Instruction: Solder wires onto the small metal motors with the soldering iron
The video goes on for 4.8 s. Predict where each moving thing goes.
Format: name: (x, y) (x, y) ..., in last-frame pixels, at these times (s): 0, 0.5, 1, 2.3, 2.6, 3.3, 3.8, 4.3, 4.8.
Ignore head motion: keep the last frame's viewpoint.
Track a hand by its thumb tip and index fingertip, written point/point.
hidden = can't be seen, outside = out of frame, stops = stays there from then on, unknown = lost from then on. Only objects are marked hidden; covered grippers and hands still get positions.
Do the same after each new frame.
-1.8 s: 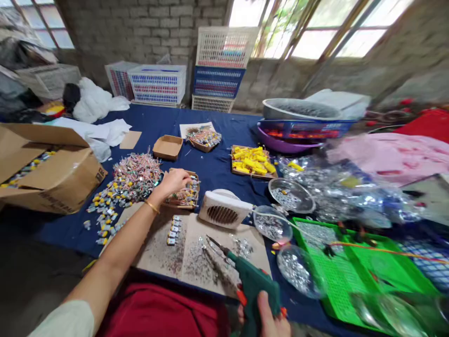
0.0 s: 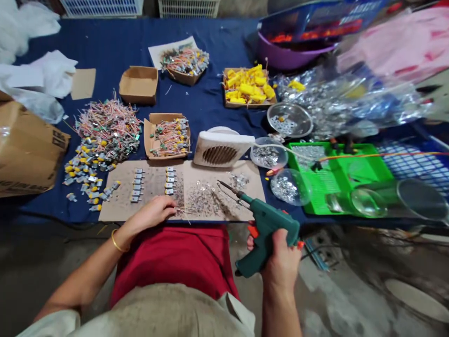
green soldering gun: (267, 225) (256, 222) (274, 250) (261, 249) (259, 248) (269, 253) (268, 252) (269, 252) (280, 250)
small part with thin pink and white wires: (180, 212) (185, 223) (200, 225) stops
left hand: (177, 211)/(179, 212) (185, 215)/(187, 213) (207, 210)/(208, 212) (207, 207)/(207, 212) (206, 209)/(206, 213) (205, 209)/(206, 213) (206, 209)/(207, 213) (206, 209)/(207, 213) (200, 207)/(201, 212)
right hand: (274, 223)/(257, 221) (261, 222)/(244, 225) (271, 255)/(265, 269) (255, 255)/(254, 262) (252, 254)/(252, 262) (263, 260)/(259, 264) (263, 260)/(260, 265) (263, 259)/(261, 267) (272, 254)/(272, 270)

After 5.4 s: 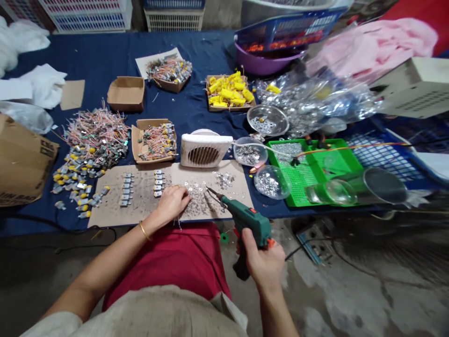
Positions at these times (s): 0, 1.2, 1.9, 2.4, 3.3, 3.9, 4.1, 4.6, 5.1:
green soldering gun: (249, 223) (243, 219) (248, 223) (248, 227) (250, 228) (251, 229) (230, 223) (218, 218) (216, 217)
left hand: (189, 197)/(187, 197) (183, 206)/(182, 207) (185, 209)/(182, 207) (183, 209)/(181, 212) (185, 213)/(181, 216) (184, 200)/(185, 204) (179, 199)/(179, 203) stops
right hand: (243, 228)/(243, 246) (238, 224)/(235, 240) (242, 227)/(240, 245) (243, 230)/(238, 247) (248, 231)/(241, 246) (249, 231)/(243, 248) (226, 228)/(229, 244) (212, 226)/(216, 233) (210, 224)/(211, 225)

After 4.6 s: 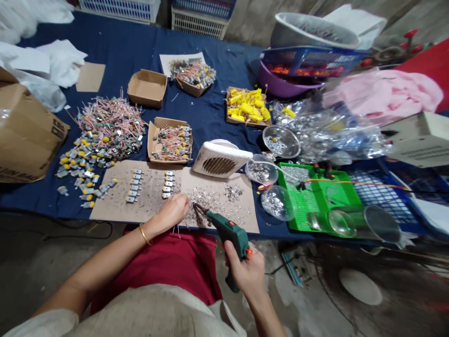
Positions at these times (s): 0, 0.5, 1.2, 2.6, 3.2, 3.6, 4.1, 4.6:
green soldering gun: (230, 232) (228, 231) (231, 236) (221, 236) (220, 233) (220, 236) (239, 233) (246, 235)
right hand: (224, 241)/(225, 247) (223, 238)/(220, 238) (224, 246)/(225, 252) (217, 243)/(217, 243) (216, 241)/(216, 242) (215, 246)/(217, 248) (237, 236)/(226, 248) (244, 239)/(234, 245)

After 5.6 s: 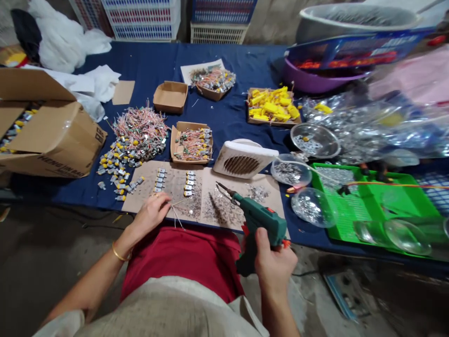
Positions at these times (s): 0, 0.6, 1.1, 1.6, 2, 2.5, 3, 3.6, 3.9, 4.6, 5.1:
green soldering gun: (261, 221) (246, 223) (228, 208) (223, 205) (221, 219) (219, 221) (218, 226) (225, 231) (226, 230) (233, 229) (230, 204)
small part with thin pink and white wires: (175, 211) (178, 221) (181, 200) (178, 204) (178, 209) (178, 211) (178, 211) (178, 211) (178, 211) (176, 216) (182, 195)
left hand: (171, 202)/(174, 200) (185, 213)/(184, 215) (182, 193)/(183, 195) (181, 194)/(184, 197) (181, 196)/(184, 199) (181, 196)/(183, 199) (181, 196)/(182, 199) (181, 196)/(183, 199) (181, 196)/(183, 199) (171, 212)/(180, 212) (183, 193)/(184, 195)
right hand: (254, 224)/(250, 234) (246, 229)/(246, 247) (225, 215)/(233, 231) (220, 213)/(230, 228) (218, 227)/(220, 237) (215, 229)/(216, 234) (214, 233)/(211, 228) (221, 241)/(219, 234) (224, 238)/(221, 233) (228, 237)/(226, 233) (230, 210)/(238, 227)

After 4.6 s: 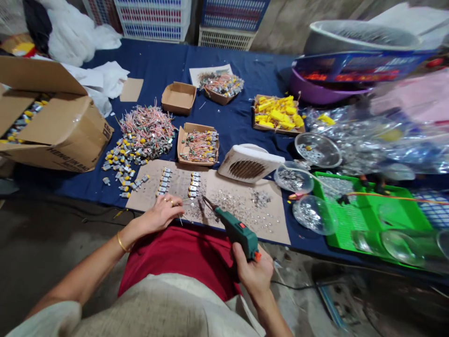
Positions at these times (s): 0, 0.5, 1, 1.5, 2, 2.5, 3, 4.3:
green soldering gun: (239, 232) (237, 208) (232, 203) (229, 202) (229, 203) (251, 221) (257, 229) (269, 229)
small part with thin pink and white wires: (181, 216) (187, 196) (189, 196) (189, 196) (189, 196) (188, 196) (183, 195) (187, 174)
small metal motor with yellow cap: (192, 194) (192, 194) (192, 194) (192, 194) (192, 194) (192, 194) (192, 194) (188, 180)
left hand: (176, 212)/(185, 213) (188, 195)/(189, 196) (187, 193)/(189, 196) (186, 193)/(188, 196) (186, 194)/(187, 197) (186, 194)/(187, 197) (184, 199)/(190, 188) (191, 173)/(188, 180)
right hand: (234, 240)/(231, 236) (237, 214)/(244, 231) (230, 208)/(236, 224) (226, 206)/(238, 223) (223, 210)/(233, 222) (250, 227)/(254, 248) (256, 232)/(254, 250) (269, 233)/(261, 245)

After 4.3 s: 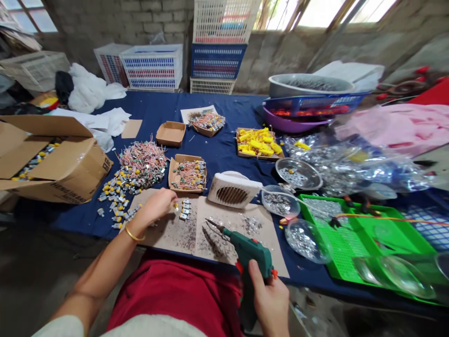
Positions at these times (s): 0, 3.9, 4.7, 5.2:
green soldering gun: (250, 255) (268, 246) (276, 274) (281, 279)
small part with thin pink and white wires: hidden (170, 189) (197, 247) (197, 259)
left hand: (177, 200)/(174, 206) (162, 195)/(166, 190) (197, 233)/(198, 234) (206, 244)/(204, 246)
right hand: (249, 258)/(246, 275) (269, 245)/(262, 256) (276, 272)/(264, 280) (283, 280)/(270, 293)

